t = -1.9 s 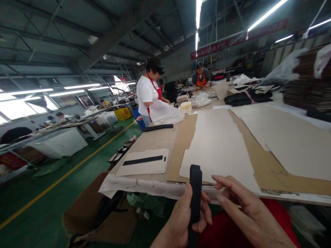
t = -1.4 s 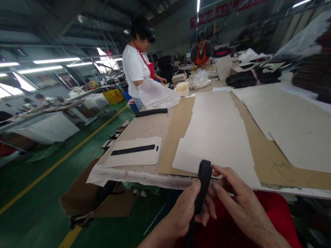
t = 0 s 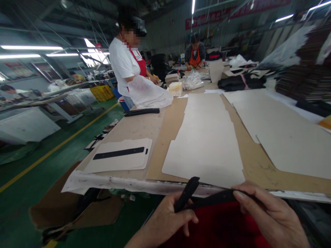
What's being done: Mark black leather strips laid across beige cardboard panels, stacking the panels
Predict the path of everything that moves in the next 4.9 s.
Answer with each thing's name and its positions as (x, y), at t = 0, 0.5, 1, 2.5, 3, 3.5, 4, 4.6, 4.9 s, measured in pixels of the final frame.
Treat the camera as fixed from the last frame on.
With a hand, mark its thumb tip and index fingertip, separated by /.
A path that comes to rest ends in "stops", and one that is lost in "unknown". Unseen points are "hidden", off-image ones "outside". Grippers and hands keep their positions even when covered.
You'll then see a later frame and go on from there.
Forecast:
bundle of black leather strips: (184, 197) (157, 175) (170, 150) (168, 150) stops
black leather strip: (213, 199) (204, 184) (201, 161) (200, 160) (199, 159) stops
left hand: (196, 213)/(193, 207) (170, 184)/(167, 182) (169, 155)/(169, 153) (171, 154)/(171, 154) stops
right hand: (236, 196)/(232, 195) (243, 186)/(238, 176) (231, 166)/(229, 164) (230, 162)/(229, 165) (231, 161)/(230, 163) (232, 161)/(231, 162) (232, 160)/(232, 159) (232, 159)/(234, 157) (233, 159)/(234, 157)

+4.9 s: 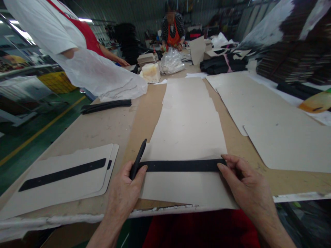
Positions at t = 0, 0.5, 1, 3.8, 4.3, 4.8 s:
bundle of black leather strips: (138, 162) (133, 164) (135, 164) (145, 159) (146, 159) (149, 161)
black leather strip: (181, 166) (180, 173) (179, 170) (187, 170) (187, 169) (186, 167)
right hand: (222, 165)/(222, 160) (225, 183)/(223, 183) (219, 169)/(221, 166) unknown

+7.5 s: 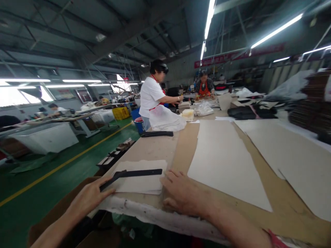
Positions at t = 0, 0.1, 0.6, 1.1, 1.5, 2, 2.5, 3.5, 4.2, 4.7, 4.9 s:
bundle of black leather strips: (109, 183) (137, 185) (198, 178) (203, 195) (209, 223) (216, 224) (219, 224) (226, 225) (227, 222) (229, 226) (228, 226)
beige cardboard panel: (227, 175) (226, 174) (224, 175) (227, 199) stops
left hand: (115, 188)/(113, 179) (139, 185)/(140, 182) (189, 183)/(194, 178) unknown
right hand: (164, 207)/(160, 183) (210, 195)/(204, 179) (261, 206)/(258, 196) (262, 232)/(251, 209) (230, 225)/(219, 201) (237, 227)/(230, 210) (239, 226)/(231, 212) (241, 225)/(235, 211) (246, 230)/(238, 214) (249, 238)/(238, 220) (247, 237)/(237, 216)

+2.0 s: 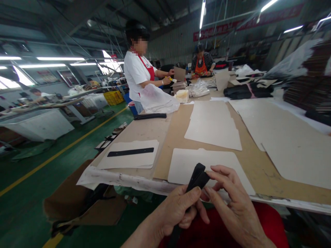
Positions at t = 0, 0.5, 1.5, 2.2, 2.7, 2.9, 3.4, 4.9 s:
bundle of black leather strips: (193, 186) (197, 186) (202, 187) (204, 184) (205, 187) (204, 187) (206, 188) (172, 161)
left hand: (202, 187)/(211, 201) (207, 189)/(213, 201) (204, 182)/(217, 210) (202, 180)/(218, 203) (200, 179)/(213, 224) (200, 180)/(211, 220) (199, 181)/(208, 221) (179, 166)/(177, 167)
right hand: (211, 187)/(206, 176) (213, 186)/(207, 177) (215, 186)/(211, 176) (218, 189)/(213, 178) (220, 195)/(213, 182) (219, 194)/(212, 180) (220, 196)/(214, 182) (238, 167)/(236, 166)

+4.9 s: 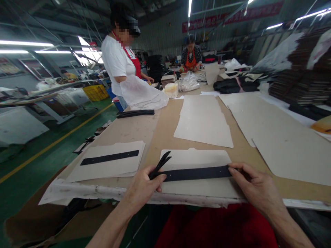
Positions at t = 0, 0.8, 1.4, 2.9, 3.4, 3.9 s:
bundle of black leather strips: (158, 167) (158, 164) (158, 164) (164, 160) stops
left hand: (166, 173)/(164, 174) (166, 168)/(161, 168) (166, 168)/(163, 168) (164, 165)/(163, 164) stops

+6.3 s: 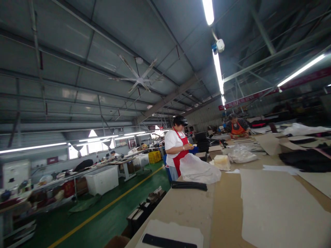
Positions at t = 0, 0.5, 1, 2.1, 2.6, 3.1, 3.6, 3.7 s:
bundle of black leather strips: hidden hidden (164, 229) (238, 233) outside outside outside outside
black leather strip: hidden hidden (199, 221) (171, 239) stops
beige cardboard panel: hidden hidden (200, 235) (170, 245) stops
beige cardboard panel: (287, 224) (287, 224) (287, 224) (293, 235) outside outside outside outside

